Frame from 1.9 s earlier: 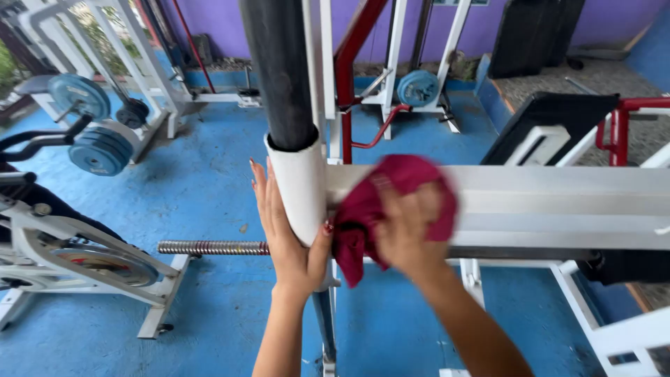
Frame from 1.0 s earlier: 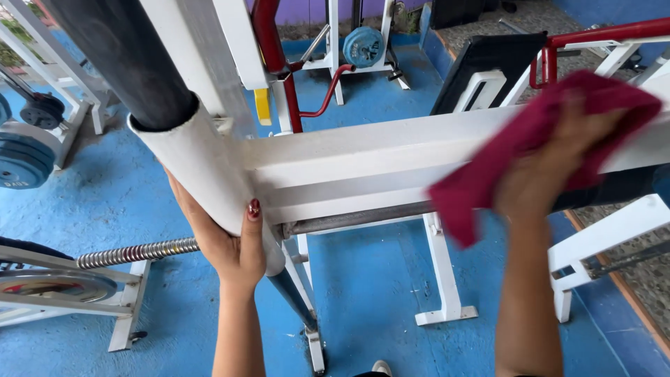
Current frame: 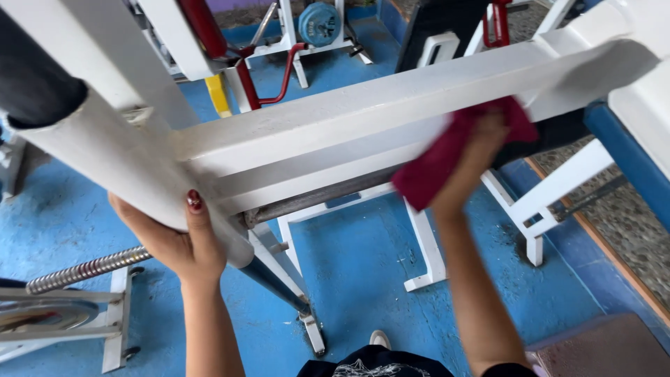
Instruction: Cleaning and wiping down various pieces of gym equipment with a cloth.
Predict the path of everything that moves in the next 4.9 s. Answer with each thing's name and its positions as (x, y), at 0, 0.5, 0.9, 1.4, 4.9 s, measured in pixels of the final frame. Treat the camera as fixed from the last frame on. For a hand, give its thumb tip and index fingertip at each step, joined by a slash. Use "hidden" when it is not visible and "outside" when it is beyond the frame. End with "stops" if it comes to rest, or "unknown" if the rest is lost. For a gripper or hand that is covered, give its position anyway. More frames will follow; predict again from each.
maroon cleaning cloth: (461, 147) (406, 251) outside (569, 126) outside
left hand: (190, 199)/(123, 175) (187, 208)/(113, 184) (158, 189)/(96, 169) (192, 154)/(165, 135) unknown
right hand: (467, 145)/(478, 126) (438, 252)/(437, 232) outside (538, 116)/(542, 68) outside

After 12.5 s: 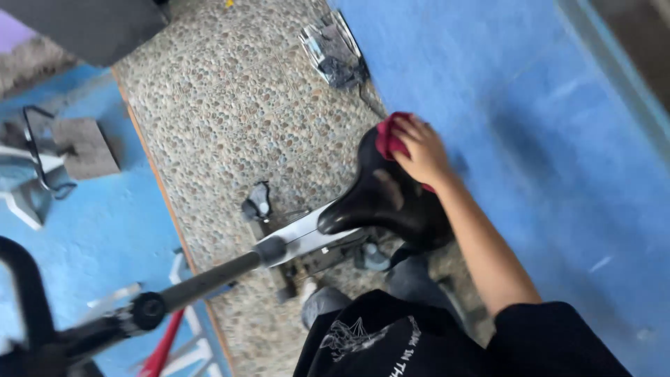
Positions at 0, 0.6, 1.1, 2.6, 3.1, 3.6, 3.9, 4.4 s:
maroon cleaning cloth: (398, 141) (405, 191) (343, 168) (272, 252) (308, 235) (354, 234) (340, 227) (346, 175)
left hand: (134, 283)/(79, 265) (332, 199)/(327, 192) (399, 236)/(360, 236) (396, 238)/(352, 259) (402, 241)/(352, 272) (398, 238)/(348, 268) (393, 240)/(341, 277) (401, 224)/(330, 263)
right hand: (391, 154)/(389, 134) (407, 223)/(388, 198) (343, 197)/(330, 184) (283, 251)/(273, 257) (345, 241)/(322, 266) (373, 252)/(359, 258) (326, 216)/(334, 221) (355, 229)/(322, 209)

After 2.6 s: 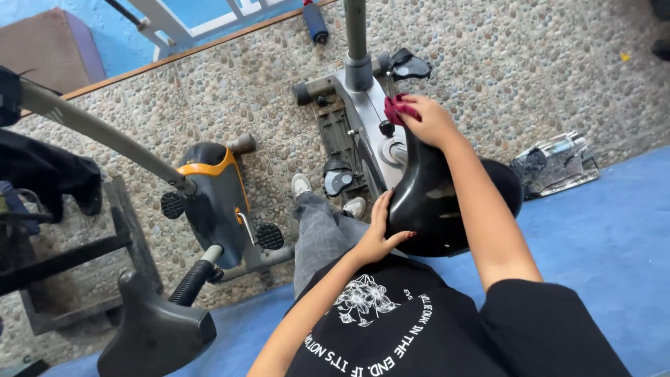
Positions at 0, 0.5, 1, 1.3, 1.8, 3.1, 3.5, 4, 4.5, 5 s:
maroon cleaning cloth: (401, 109) (426, 147) (423, 193) (442, 180) (491, 191) (464, 181) (438, 228) (423, 221) (492, 201) (445, 134)
left hand: (413, 233)/(392, 188) (408, 239)/(378, 187) (410, 236)/(380, 183) (431, 231)/(399, 176) (426, 240)/(394, 167) (334, 235)/(318, 210) (334, 231)/(322, 209) (332, 221)/(335, 209) (434, 231)/(414, 182) (428, 229)/(409, 180)
right hand: (401, 121)/(395, 110) (412, 183)/(393, 158) (403, 210)/(397, 196) (457, 167)/(449, 175) (429, 195)/(454, 163) (424, 210)/(414, 195) (410, 259)/(397, 239) (388, 249)/(381, 226) (500, 163)/(504, 160) (399, 152)/(398, 131)

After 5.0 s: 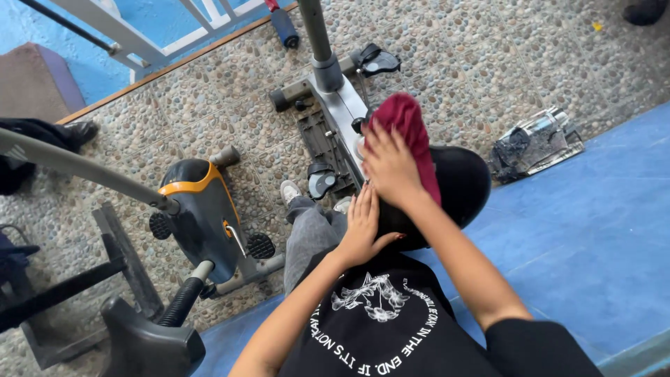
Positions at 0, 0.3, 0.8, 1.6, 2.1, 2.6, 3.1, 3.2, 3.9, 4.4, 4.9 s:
maroon cleaning cloth: (405, 141) (378, 119) (413, 141) (451, 152) (329, 174) (260, 136) (293, 105) (314, 77) outside outside outside
left hand: (401, 237)/(377, 190) (406, 242)/(376, 189) (408, 246)/(358, 187) (401, 235)/(375, 191) (336, 177)/(354, 168) (274, 168)/(288, 148) (165, 96)/(198, 70) (152, 60)/(176, 24) outside unknown
right hand: (364, 163)/(360, 143) (370, 125)/(374, 101) (381, 174)/(371, 159) (468, 147)/(475, 117) (341, 198)/(339, 167) (300, 143)/(280, 132) (319, 93)/(305, 81) (343, 70)/(330, 52) outside outside outside

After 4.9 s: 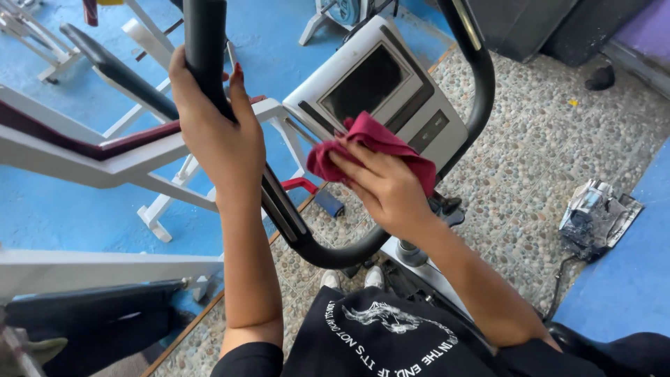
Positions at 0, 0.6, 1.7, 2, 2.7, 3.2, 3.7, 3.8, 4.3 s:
maroon cleaning cloth: (372, 155) (378, 133) (378, 84) (355, 47) (319, 79) (365, 132) (353, 121) (337, 164) (203, 63)
left hand: (231, 79)/(188, 50) (231, 79)/(191, 45) (222, 78)/(182, 36) (221, 77)/(186, 40) (214, 65)/(155, 35) (190, 66)/(178, 37) (191, 84)/(168, 49) (207, 106)/(161, 61) (186, 160)/(240, 137)
right hand: (359, 175)/(342, 145) (366, 152)/(346, 110) (357, 109)/(339, 70) (309, 74)/(298, 44) (289, 100)/(268, 87) (345, 161)/(327, 135) (346, 146)/(325, 125) (341, 183)/(316, 175) (237, 72)/(232, 10)

